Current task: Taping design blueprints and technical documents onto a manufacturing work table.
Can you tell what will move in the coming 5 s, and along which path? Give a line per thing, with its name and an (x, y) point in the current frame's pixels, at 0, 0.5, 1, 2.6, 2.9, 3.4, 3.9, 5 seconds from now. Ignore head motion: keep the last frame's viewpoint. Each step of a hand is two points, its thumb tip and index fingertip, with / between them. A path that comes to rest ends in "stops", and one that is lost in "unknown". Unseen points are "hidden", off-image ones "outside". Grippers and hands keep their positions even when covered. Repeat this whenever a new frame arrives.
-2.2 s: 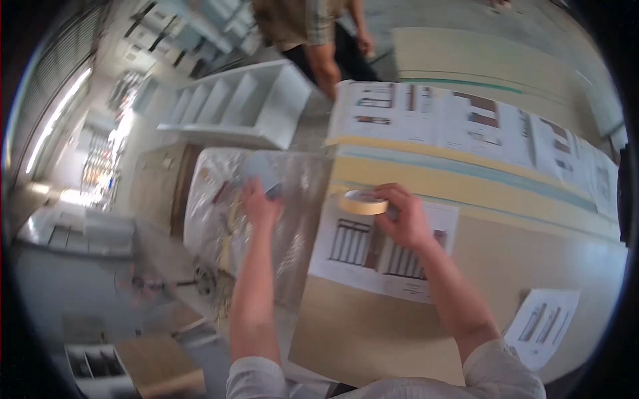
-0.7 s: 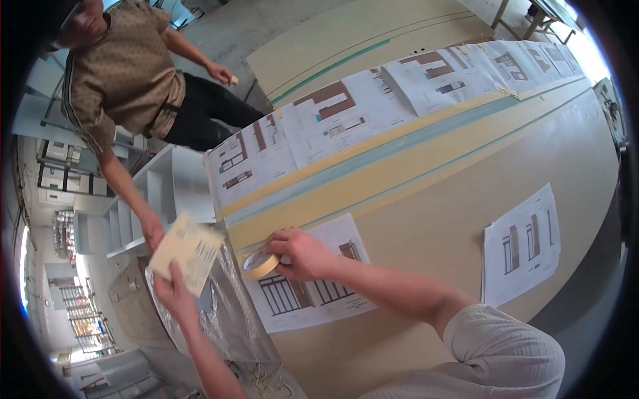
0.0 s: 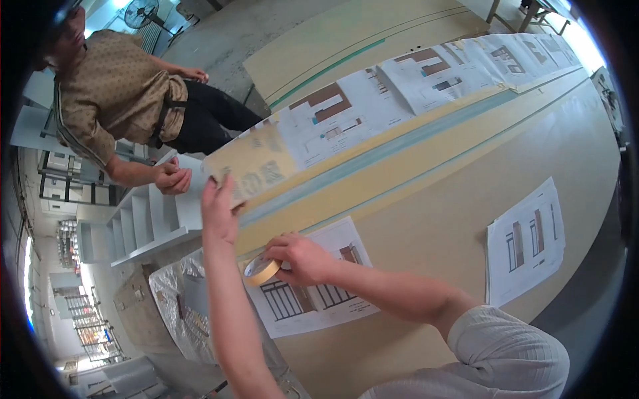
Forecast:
roll of yellow masking tape: (263, 270) (260, 271) (262, 272) (257, 270) (259, 270) (260, 270) (262, 262) (229, 258)
sandpaper sheet with tan printed back: (250, 164) (205, 139) (175, 105) (175, 105) (175, 105) hidden hidden hidden
left hand: (232, 179)/(233, 169) (201, 172)/(197, 167) (247, 165)/(248, 154) (383, 268)/(395, 250) (341, 324)/(340, 317) (347, 326)/(343, 322) (329, 324)/(325, 322) (284, 289)/(276, 266)
right hand: (278, 273)/(267, 261) (278, 273)/(268, 262) (279, 274)/(266, 262) (275, 270)/(264, 260) (277, 270)/(265, 260) (276, 271)/(268, 262) (283, 264)/(271, 254) (233, 268)/(240, 251)

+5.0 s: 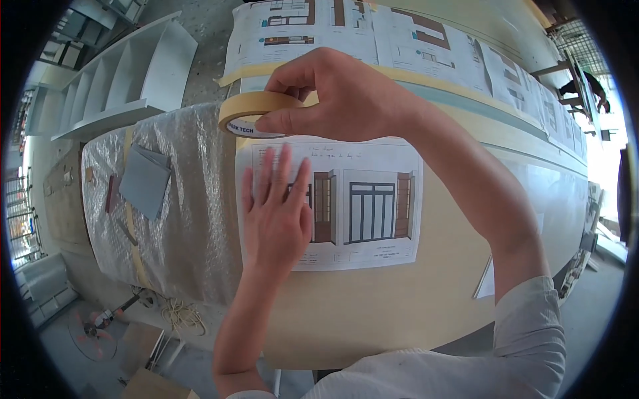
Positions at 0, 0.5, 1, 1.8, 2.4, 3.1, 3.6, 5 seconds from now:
roll of yellow masking tape: (260, 115) (272, 121) (289, 121) (425, 123) hidden hidden hidden (461, 139)
left hand: (293, 198)/(297, 162) (282, 182)/(264, 148) (265, 159)/(240, 130) (255, 157)/(233, 129) (249, 162)/(231, 132) stops
right hand: (266, 131)/(276, 113) (280, 134)/(286, 119) (299, 129)/(303, 112) (432, 126)/(420, 103) (454, 148)/(435, 141) (449, 144)/(432, 146) (444, 146)/(433, 150) (472, 152)/(463, 132)

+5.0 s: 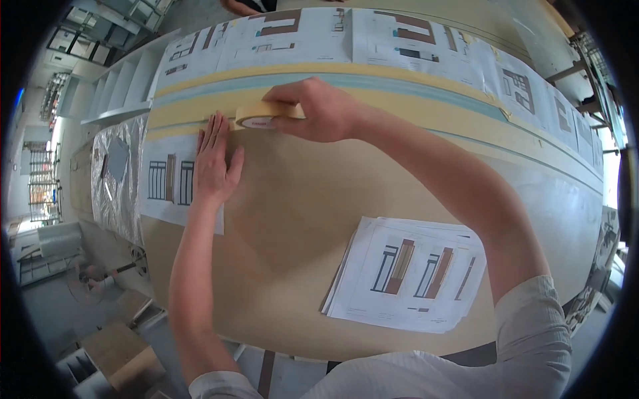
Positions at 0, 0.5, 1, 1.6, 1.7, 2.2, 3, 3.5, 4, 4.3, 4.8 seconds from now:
roll of yellow masking tape: (268, 117) (268, 107) (265, 109) (270, 94) stops
blueprint sheet with three narrow cabinet drawings: (411, 273) (411, 273) (412, 275) (393, 260) (391, 262) (407, 254) (174, 279) (118, 301) (319, 249) (345, 228) (345, 228)
document with dark floor plan: hidden hidden hidden hidden hidden hidden (448, 248) (448, 248) (448, 248) (466, 246) (504, 186)
stack of white technical drawings: (405, 273) (405, 273) (409, 275) (394, 261) (397, 254) stops
right hand: (278, 128)/(269, 109) (268, 119)/(265, 100) (281, 124)/(281, 106) (426, 194)/(422, 170) (459, 225)/(458, 204) (482, 245)/(488, 213) (430, 290)/(431, 252) (443, 286)/(451, 250) (464, 273)/(467, 254) (494, 279)/(495, 267) (487, 244)/(492, 219)

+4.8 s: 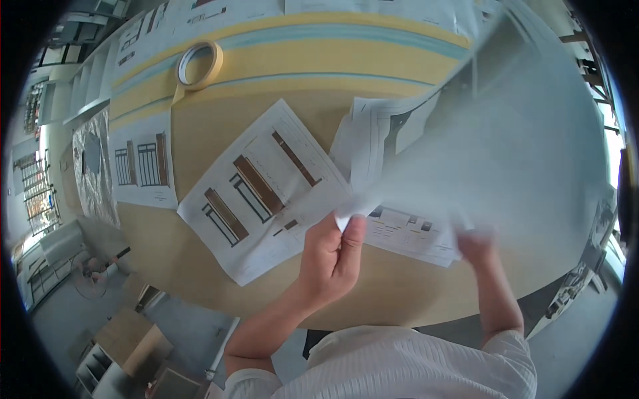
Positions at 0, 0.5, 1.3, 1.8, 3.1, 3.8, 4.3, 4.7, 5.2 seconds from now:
blueprint sheet with three narrow cabinet drawings: (260, 195) (260, 195) (260, 195) (260, 195) (229, 190) (220, 161) (219, 159) (222, 158) (231, 155)
document with dark floor plan: (469, 140) (475, 201) hidden (394, 214) (400, 252) stops
stack of white technical drawings: (399, 214) (399, 214) (399, 214) (391, 159) (397, 249) stops
left hand: (362, 225)/(368, 205) (380, 240)/(377, 232) unknown
right hand: (460, 206)/(463, 177) (399, 226)/(401, 189) (373, 210)/(378, 161) (381, 322)/(375, 295) (287, 204)/(274, 158) (250, 165)/(227, 133) (244, 165)/(222, 133) (249, 164)/(226, 133) (272, 162)/(251, 126)

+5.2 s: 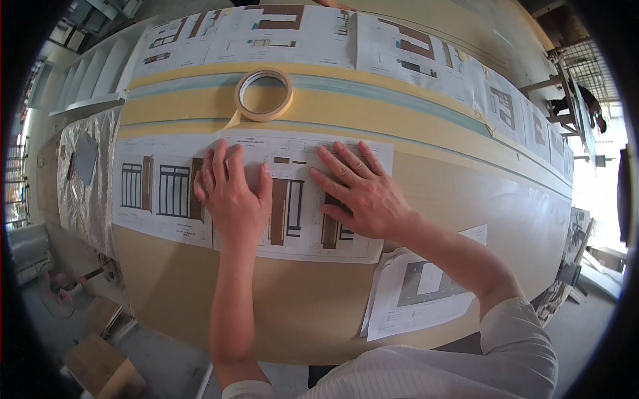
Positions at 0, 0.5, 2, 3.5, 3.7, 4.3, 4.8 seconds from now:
roll of yellow masking tape: (264, 95) (264, 95) (253, 96) (260, 113) (266, 108) (345, 120) (387, 119)
left hand: (261, 169)/(238, 149) (259, 169)/(237, 149) (272, 166)/(251, 146) (272, 165)/(214, 124) stops
right hand: (326, 208)/(313, 170) (324, 211)/(310, 171) (266, 91)/(267, 70) (260, 122)/(256, 94) (271, 115)/(266, 90) (344, 130)/(343, 107) (391, 130)/(381, 108)

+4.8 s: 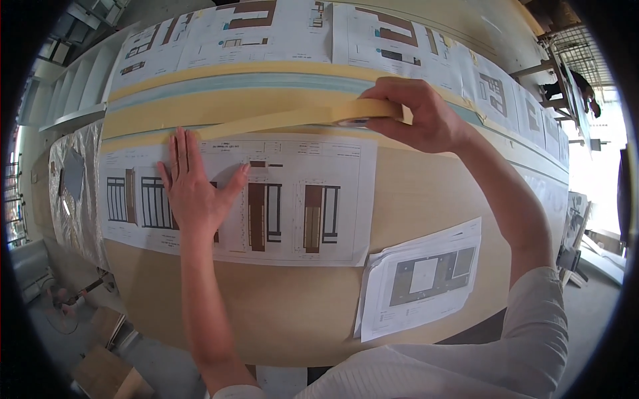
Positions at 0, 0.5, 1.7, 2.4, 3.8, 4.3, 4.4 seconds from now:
roll of yellow masking tape: (367, 113) hidden hidden hidden (389, 132) (424, 134) (417, 130)
right hand: (372, 125)/(360, 102) (389, 139)/(369, 130) (370, 140)/(375, 147) (373, 141)/(382, 151) (394, 153)/(376, 126) (425, 141)/(419, 126) (420, 143)/(414, 126)

